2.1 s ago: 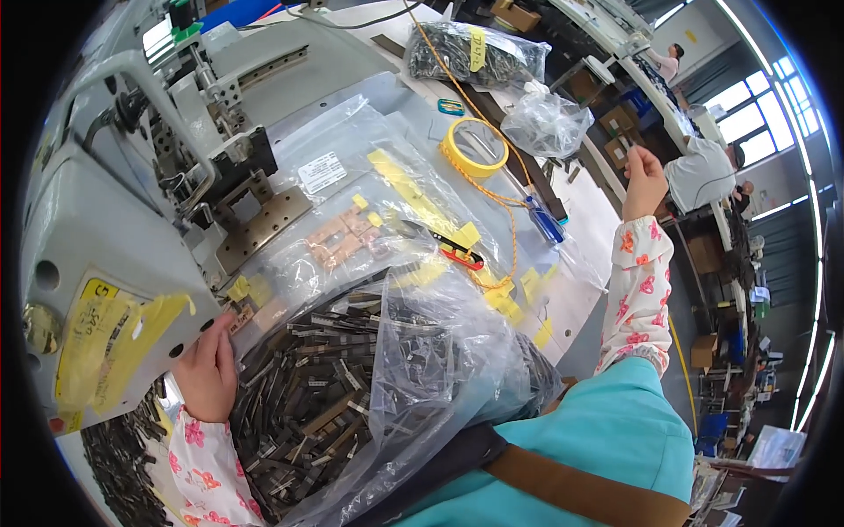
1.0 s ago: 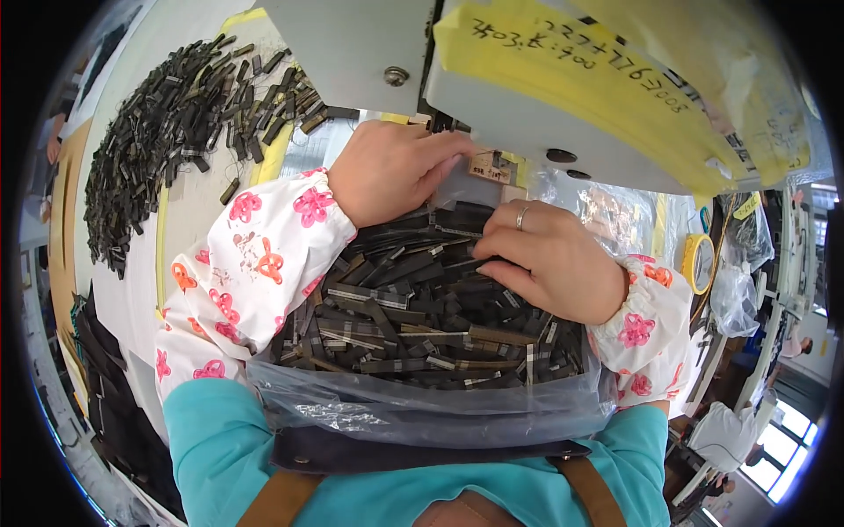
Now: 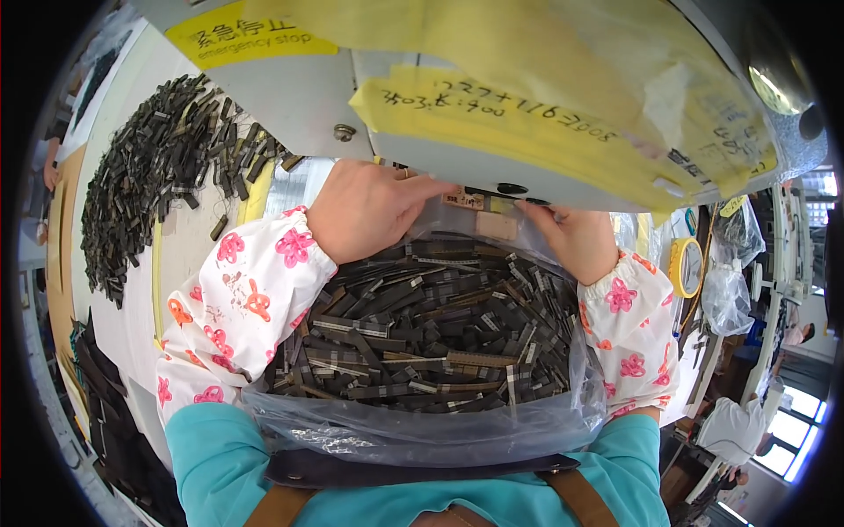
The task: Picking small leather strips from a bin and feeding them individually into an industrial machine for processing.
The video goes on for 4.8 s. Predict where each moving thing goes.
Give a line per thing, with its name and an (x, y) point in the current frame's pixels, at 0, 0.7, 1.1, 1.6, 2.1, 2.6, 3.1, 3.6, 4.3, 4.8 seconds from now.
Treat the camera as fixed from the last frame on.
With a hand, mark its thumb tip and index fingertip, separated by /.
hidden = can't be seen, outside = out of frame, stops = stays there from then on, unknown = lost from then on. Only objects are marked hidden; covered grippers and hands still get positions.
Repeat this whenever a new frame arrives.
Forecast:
left hand: (415, 196)/(448, 184) (427, 201)/(457, 193) (426, 198)/(463, 191) (410, 199)/(445, 185) (433, 194)/(464, 186) (409, 184)/(441, 168) (407, 184)/(439, 171) (410, 183)/(442, 173) (336, 153)/(345, 136) (419, 181)/(418, 166)
right hand: (523, 204)/(525, 188) (502, 199)/(498, 184) (501, 196)/(489, 181) (497, 199)/(486, 184) (496, 200)/(482, 182) (507, 201)/(489, 182) (507, 194)/(485, 172) (513, 200)/(502, 185) (479, 288)/(467, 275) (533, 210)/(535, 211)

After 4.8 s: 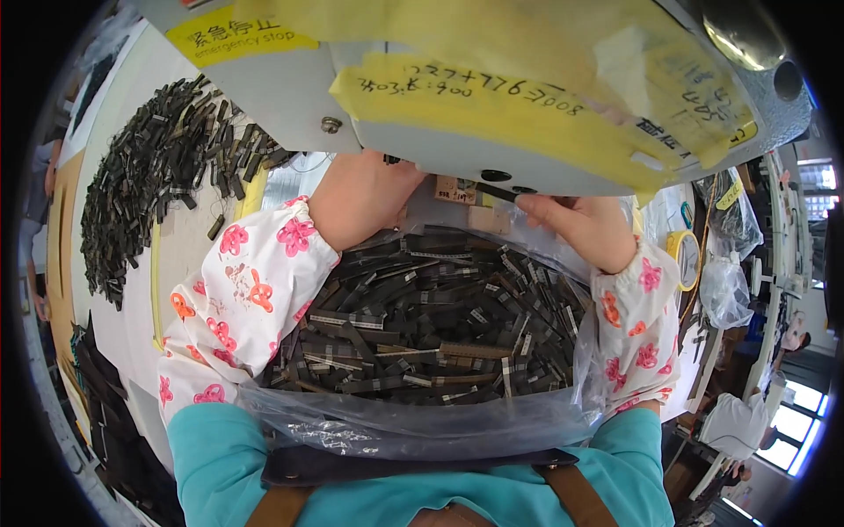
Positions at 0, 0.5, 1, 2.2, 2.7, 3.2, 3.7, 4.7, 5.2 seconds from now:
left hand: (412, 177)/(412, 163) (391, 191)/(400, 165) (407, 188)/(421, 170) (418, 187)/(429, 161) (435, 194)/(461, 181) (427, 200)/(452, 187) (408, 193)/(441, 178) (411, 182)/(439, 165) (404, 184)/(433, 170)
right hand: (526, 204)/(528, 205) (519, 208)/(516, 185) (516, 202)/(511, 177) (524, 196)/(521, 176) (512, 201)/(509, 186) (487, 196)/(478, 182) (485, 190)/(478, 173) (504, 201)/(484, 183) (504, 196)/(481, 174)

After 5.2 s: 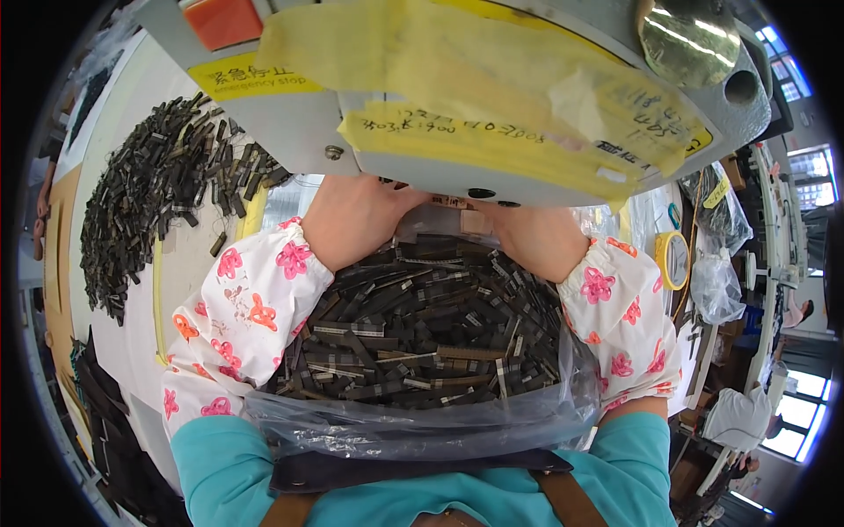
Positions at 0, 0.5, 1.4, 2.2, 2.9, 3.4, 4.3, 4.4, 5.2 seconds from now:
dark leather strip: hidden hidden hidden (422, 267) (460, 215) (463, 204) (475, 202) (475, 202) hidden
left hand: (398, 199)/(425, 184) (396, 202)/(431, 184) (347, 173)/(350, 155) (405, 202)/(417, 177) (400, 215)/(426, 205) (432, 203)/(437, 185) (427, 207)/(452, 200) (428, 206)/(454, 200) (404, 210)/(435, 199)
right hand: (493, 208)/(471, 187) (496, 213)/(481, 196) (444, 278)/(449, 269) (450, 270)/(455, 261) (491, 224)/(491, 219) (495, 210)/(495, 197) (496, 207)/(496, 193) (494, 207)/(494, 193) (480, 204)/(467, 185)

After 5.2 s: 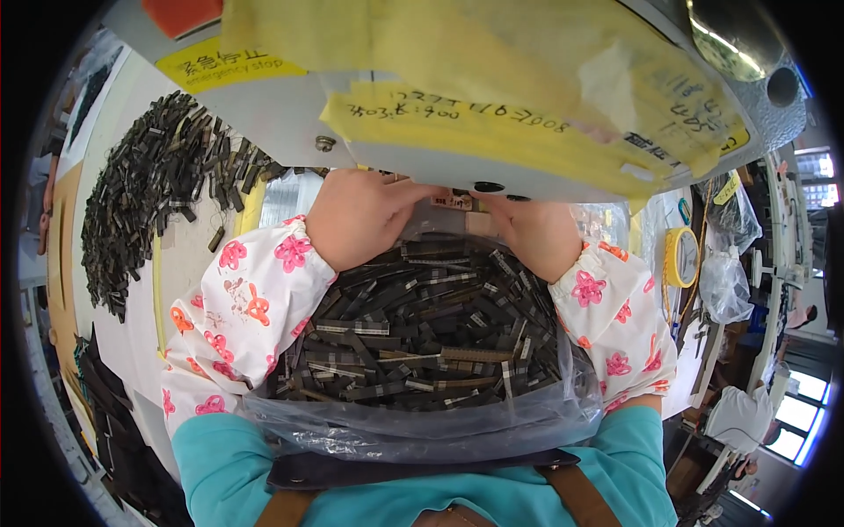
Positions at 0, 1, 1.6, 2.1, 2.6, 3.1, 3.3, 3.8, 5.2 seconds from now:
left hand: (407, 201)/(440, 189) (401, 191)/(430, 178) (400, 184)/(433, 172) (400, 187)/(428, 174) (295, 172)/(299, 157) (426, 191)/(425, 179) (423, 183)/(421, 171) (421, 186)/(425, 172) (437, 226)/(427, 216)
right hand: (486, 194)/(473, 175) (498, 201)/(474, 178) (503, 194)/(477, 174) (503, 201)/(477, 180) (456, 263)/(444, 249) (464, 256)/(453, 240) (459, 255)/(458, 243) (461, 252)/(464, 239) (466, 230)/(469, 221)

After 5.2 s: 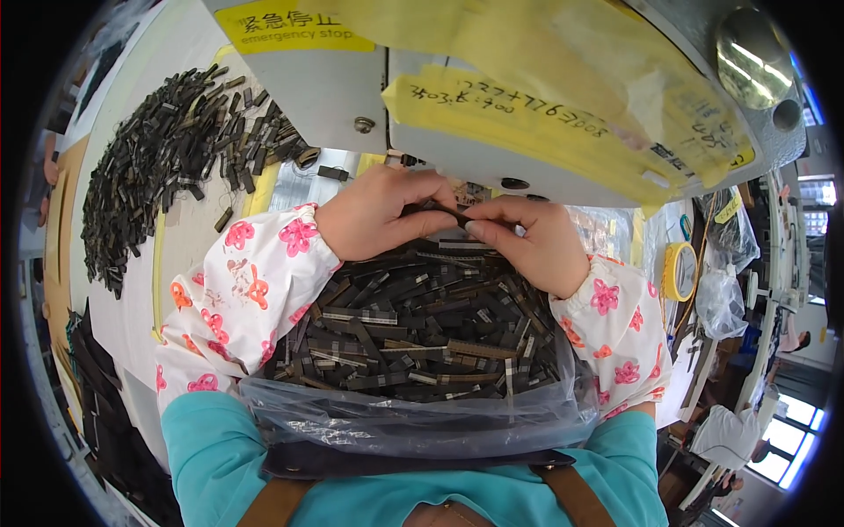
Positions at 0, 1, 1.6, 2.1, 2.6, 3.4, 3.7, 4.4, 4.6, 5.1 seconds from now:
dark leather strip: (451, 213) (487, 201) (491, 194) (497, 196) hidden hidden hidden hidden hidden hidden
left hand: (448, 224)/(438, 213) (437, 194)/(436, 188) (405, 190)/(424, 173) (440, 198)/(469, 188) (437, 202)/(464, 197) (410, 196)/(442, 183) (422, 202)/(451, 192) (420, 193)/(449, 182) (414, 184)/(449, 172) (410, 182)/(438, 177)
right hand: (475, 230)/(478, 221) (521, 207)/(519, 188) (526, 210)/(524, 197) (523, 203)/(521, 186) (502, 206)/(492, 192) (496, 197)/(486, 183) (498, 201)/(487, 185) (504, 209)/(488, 189) (506, 197)/(489, 175) (511, 203)/(488, 181)

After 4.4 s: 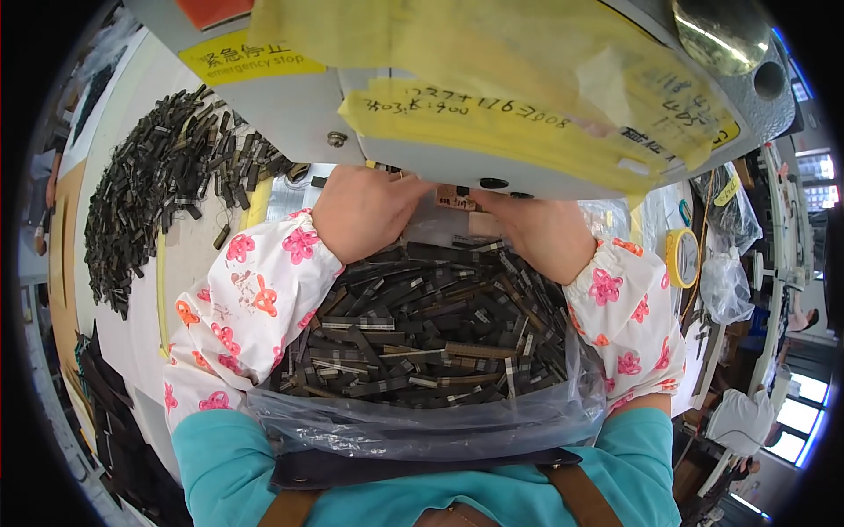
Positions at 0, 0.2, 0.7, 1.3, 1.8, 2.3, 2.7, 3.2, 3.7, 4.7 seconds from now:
left hand: (411, 198)/(439, 185) (405, 189)/(438, 174) (401, 187)/(428, 180) (406, 190)/(427, 181) (305, 177)/(312, 158) (427, 189)/(426, 169) (428, 182)/(425, 169) (400, 195)/(428, 176) (416, 198)/(440, 187) (429, 203)/(459, 196)
right hand: (495, 207)/(477, 188) (497, 196)/(478, 175) (502, 201)/(478, 180) (508, 203)/(476, 178) (486, 262)/(479, 238) (462, 277)/(455, 266) (474, 356)/(468, 354) (511, 204)/(512, 190) (515, 204)/(510, 190) (494, 203)/(478, 188)

